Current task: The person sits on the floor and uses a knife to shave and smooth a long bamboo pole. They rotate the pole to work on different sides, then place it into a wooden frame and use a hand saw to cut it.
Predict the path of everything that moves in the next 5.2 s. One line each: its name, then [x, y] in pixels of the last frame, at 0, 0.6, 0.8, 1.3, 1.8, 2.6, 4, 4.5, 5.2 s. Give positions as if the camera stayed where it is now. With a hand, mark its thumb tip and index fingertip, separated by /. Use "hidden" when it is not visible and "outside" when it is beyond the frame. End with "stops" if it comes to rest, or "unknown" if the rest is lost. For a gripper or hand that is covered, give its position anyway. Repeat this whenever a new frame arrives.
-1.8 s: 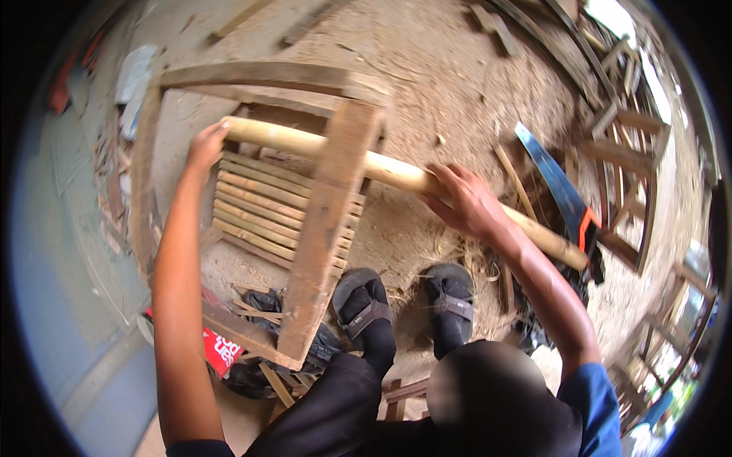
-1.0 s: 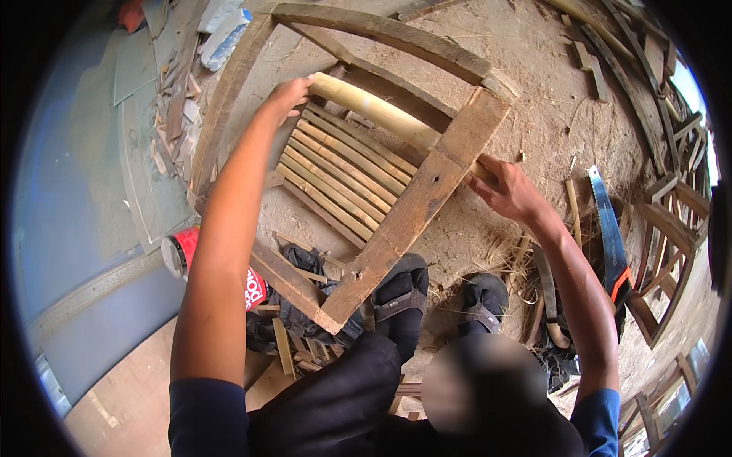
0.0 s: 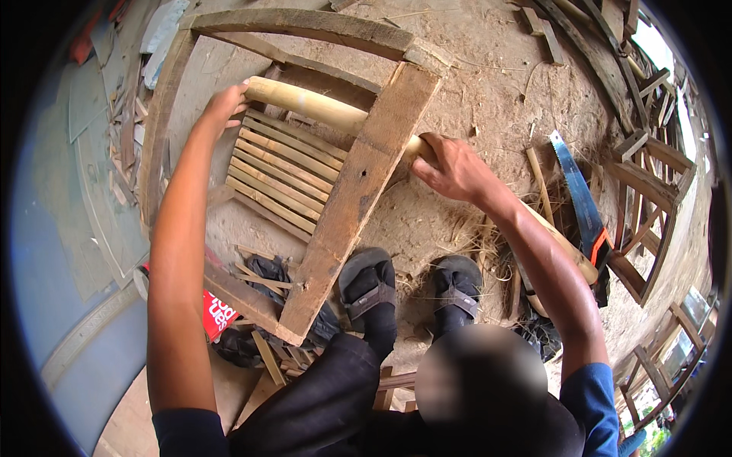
long bamboo pole: [419, 146] [395, 134] [397, 134] [425, 149] [398, 134] [391, 129] [572, 340] [592, 445] [596, 427]
right hand: [413, 163]/[429, 153] [419, 163]/[432, 147] [417, 163]/[429, 150] [416, 162]/[430, 146] [417, 163]/[433, 140] [410, 162]/[434, 148] [557, 348]/[581, 330] [563, 451]/[600, 425] [554, 445]/[596, 411]

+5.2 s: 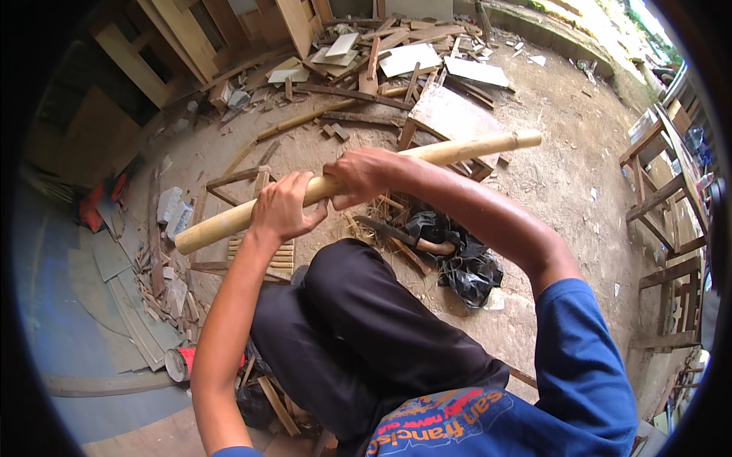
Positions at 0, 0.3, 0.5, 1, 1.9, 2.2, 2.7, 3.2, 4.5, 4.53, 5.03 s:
long bamboo pole: [349, 181] [318, 166] [311, 175] [300, 187] [300, 184] [289, 189] [260, 220] stops
hand saw with orange handle: [417, 182] [417, 182] [423, 184] [423, 188] [432, 191] [447, 204] [438, 114] [316, 256] [307, 257] [309, 261] [318, 261]
left hand: [320, 201]/[309, 175] [296, 189]/[286, 178] [289, 201]/[279, 196] [279, 216]/[271, 210] [278, 220]/[271, 214] [276, 218]/[265, 209] [252, 241]/[243, 239] [252, 237]/[248, 242] stops
right hand: [338, 204]/[341, 180] [373, 159]/[373, 135] [447, 196]/[455, 190] [459, 199]/[473, 204] [461, 205]/[466, 211] [480, 238]/[483, 245] [487, 188]/[488, 197] [338, 290]/[347, 291] [326, 295]/[338, 294] [331, 298]/[343, 297] [339, 298]/[346, 296]

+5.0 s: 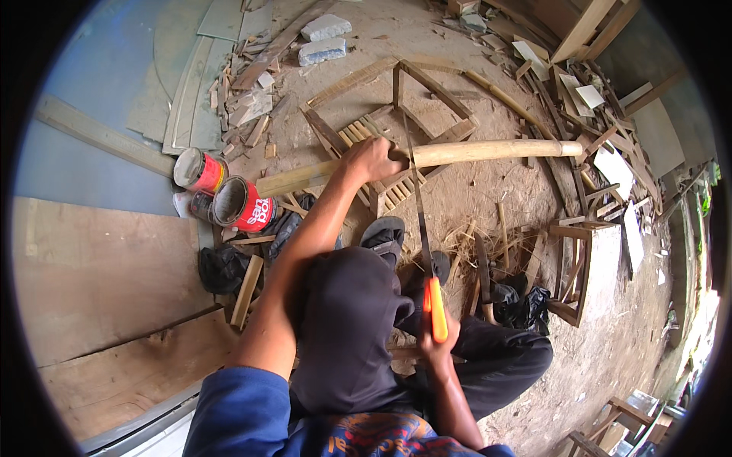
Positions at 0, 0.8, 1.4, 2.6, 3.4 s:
hand saw with orange handle: [424, 240] [422, 226] [426, 245] [426, 240] [421, 198]
left hand: [397, 162]/[385, 159] [397, 162]/[386, 156] [393, 177]/[384, 155] [388, 147]/[382, 155] [392, 149]/[387, 158]
right hand: [422, 308]/[427, 311] [421, 294]/[425, 297] [427, 313]/[426, 321] [427, 315]/[428, 323] [421, 267]/[422, 279]

